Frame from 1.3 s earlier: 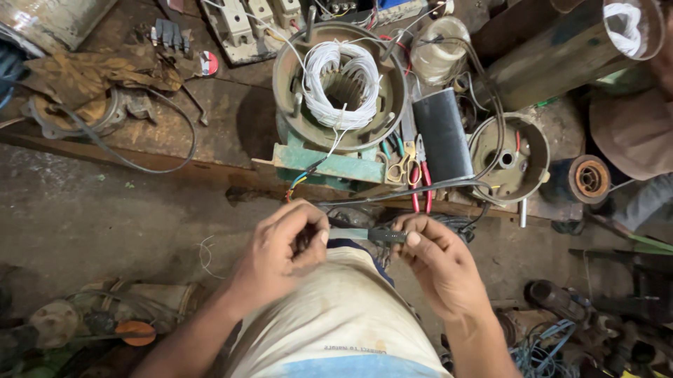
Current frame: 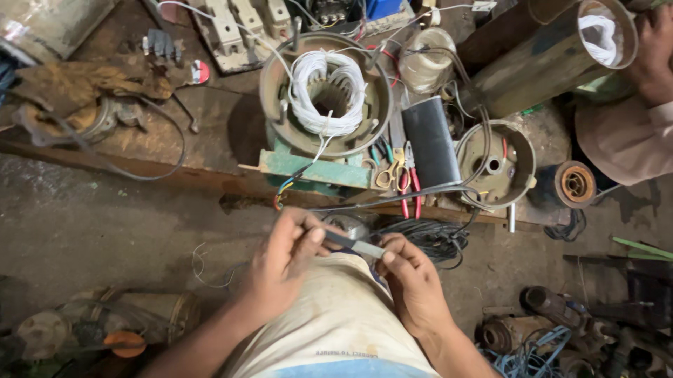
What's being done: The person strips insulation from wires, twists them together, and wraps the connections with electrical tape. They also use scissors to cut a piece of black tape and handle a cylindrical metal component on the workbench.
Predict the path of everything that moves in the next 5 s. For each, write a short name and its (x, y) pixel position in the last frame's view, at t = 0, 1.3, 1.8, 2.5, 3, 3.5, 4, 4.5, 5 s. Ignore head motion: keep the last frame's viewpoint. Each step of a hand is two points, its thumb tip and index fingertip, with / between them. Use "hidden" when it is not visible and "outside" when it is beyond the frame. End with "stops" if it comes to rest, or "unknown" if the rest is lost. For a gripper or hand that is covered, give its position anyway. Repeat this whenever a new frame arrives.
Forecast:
black tape strip with clear backing: (347, 243) hidden (359, 164) (314, 168) (318, 178) (335, 180) (279, 139) (311, 155) (289, 135)
black cable with colored wire leads: (288, 184) hidden (310, 167) (305, 155) (304, 155) (302, 157) (303, 163) (301, 161) (296, 157)
left hand: (324, 233)/(322, 227) (287, 165)/(273, 152) (290, 189)/(289, 171) (302, 166)/(298, 156) (300, 165)/(297, 159) (296, 169)/(294, 160) (309, 173)/(299, 166) (306, 166)/(313, 163) (306, 178)/(299, 167)
right hand: (381, 254)/(381, 257) (335, 193)/(325, 191) (363, 138)/(344, 135) (311, 164)/(308, 168) (321, 159)/(319, 160) (324, 162)/(316, 153) (291, 144)/(291, 134) (323, 161)/(311, 141) (309, 140)/(290, 129)

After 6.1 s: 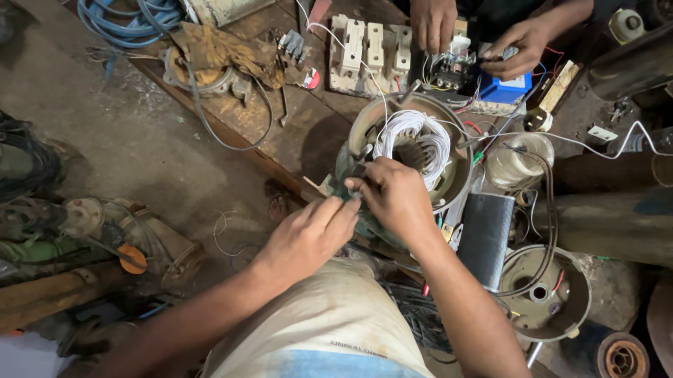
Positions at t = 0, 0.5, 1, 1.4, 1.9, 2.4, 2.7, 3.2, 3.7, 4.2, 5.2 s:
black tape strip with clear backing: (354, 181) (356, 192) (362, 190) (358, 202) (357, 194) (363, 205) (357, 203) (343, 174) (354, 200) (355, 215) (356, 180)
left hand: (350, 225)/(352, 205) (343, 206)/(352, 206) (343, 216)/(342, 205) (345, 216)/(342, 206) (344, 218)/(344, 207) (352, 221)/(349, 210) (347, 209)/(355, 207) (344, 224)/(347, 203) (347, 209)/(355, 210) (345, 210)/(352, 210) (350, 220)/(351, 204)
right hand: (349, 182)/(364, 173) (367, 220)/(359, 207) (360, 203)/(365, 166) (360, 207)/(372, 163) (368, 195)/(365, 178) (367, 195)/(366, 175) (365, 222)/(360, 210) (357, 187)/(360, 180) (367, 220)/(354, 206) (373, 227)/(361, 208) (358, 185)/(361, 169)

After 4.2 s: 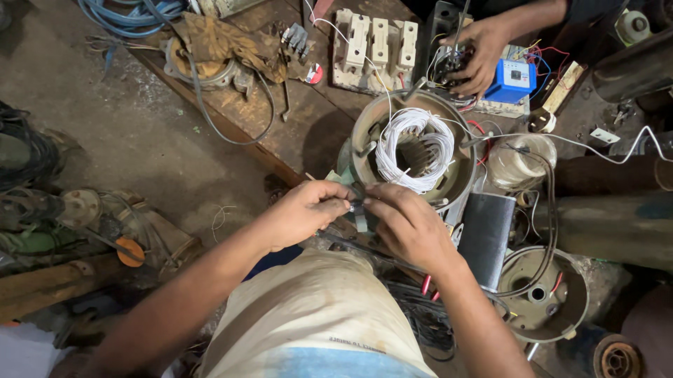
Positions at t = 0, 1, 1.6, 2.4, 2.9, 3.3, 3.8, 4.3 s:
black tape strip with clear backing: (359, 212) (359, 176) (357, 201) (367, 209) (360, 174) (366, 213) (360, 179) (369, 209)
left hand: (347, 206)/(354, 207) (353, 217)/(354, 200) (347, 206)/(348, 198) (355, 204)/(362, 206) (355, 217)/(353, 198) (355, 206)/(360, 206) (353, 216)/(350, 204) (356, 208)/(361, 207)
right hand: (376, 224)/(364, 204) (361, 181)/(365, 166) (367, 218)/(361, 213) (378, 216)/(371, 194) (360, 174)/(367, 163) (377, 215)/(372, 197) (366, 182)/(366, 171) (377, 219)/(371, 198)

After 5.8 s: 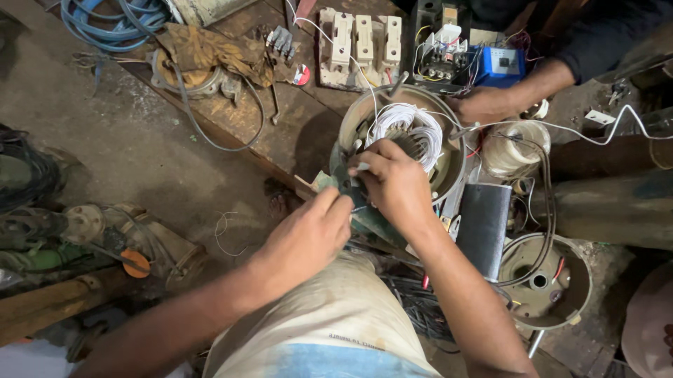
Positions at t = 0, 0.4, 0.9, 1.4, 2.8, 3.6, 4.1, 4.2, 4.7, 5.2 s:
black tape strip with clear backing: (355, 174) (363, 203) (356, 188) (365, 201) (366, 227) (361, 206) (351, 177) (343, 171) (361, 210) (357, 190)
black cable with colored wire leads: (350, 208) (336, 210) (345, 205) (335, 206) (348, 201) (347, 198) (350, 200) (351, 198) (346, 198) hidden
left hand: (347, 222)/(342, 213) (353, 214)/(350, 206) (344, 214)/(343, 204) (354, 211)/(350, 202) (346, 210)/(347, 197) (355, 206)/(358, 206) (348, 212)/(348, 203) (352, 216)/(350, 201) (355, 206)/(359, 207) (351, 212)/(349, 197)
right hand: (357, 175)/(355, 166) (369, 197)/(367, 179) (367, 193)/(360, 183) (369, 205)/(364, 183) (370, 211)/(366, 200) (371, 213)/(365, 191) (365, 181)/(359, 170) (362, 180)/(356, 169) (374, 216)/(367, 191) (363, 184)/(360, 173)

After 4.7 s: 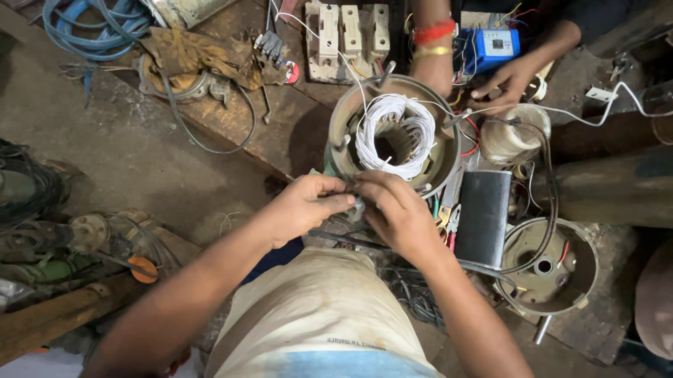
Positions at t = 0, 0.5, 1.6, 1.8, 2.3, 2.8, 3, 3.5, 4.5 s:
black tape strip with clear backing: (356, 206) (352, 185) (351, 187) (362, 195) (357, 190) (353, 189) (356, 188) hidden hidden
left hand: (351, 202)/(356, 202) (346, 208)/(344, 193) (354, 198)/(354, 194) (347, 196)/(353, 196) (344, 201)/(343, 188) (351, 198)/(346, 187) (352, 196)/(356, 198) (347, 206)/(345, 191) (347, 206)/(346, 192)
right hand: (370, 210)/(361, 186) (357, 179)/(353, 167) (392, 260)/(398, 250) (381, 221)/(383, 205) (372, 184)/(368, 173) (369, 196)/(360, 173) (365, 208)/(363, 183) (362, 181)/(359, 174) (370, 186)/(363, 171)

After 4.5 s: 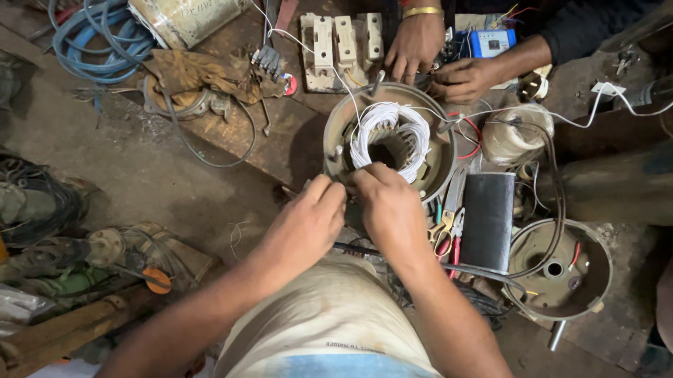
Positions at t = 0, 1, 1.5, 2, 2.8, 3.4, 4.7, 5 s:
black tape strip with clear backing: hidden (353, 202) (356, 198) hidden hidden hidden (336, 210) (336, 204)
black cable with colored wire leads: hidden (337, 205) (342, 206) (338, 207) (348, 207) (355, 206) (320, 220) (317, 215)
black electrical tape roll: (412, 221) (412, 221) (412, 221) (412, 221) (412, 221) (412, 221) (368, 251) (344, 240)
left hand: (343, 214)/(342, 201) (347, 210)/(347, 199) (350, 212)/(350, 199) (357, 202)/(347, 196) (346, 191)/(346, 197) (360, 192)/(345, 203) (332, 244)/(335, 229) (330, 243)/(330, 229)
right hand: (366, 193)/(358, 179) (375, 203)/(366, 187) (375, 195)/(377, 187) (368, 214)/(364, 206) (359, 207)/(349, 204) (366, 207)/(359, 217) (377, 270)/(378, 265) (350, 263)/(357, 253)

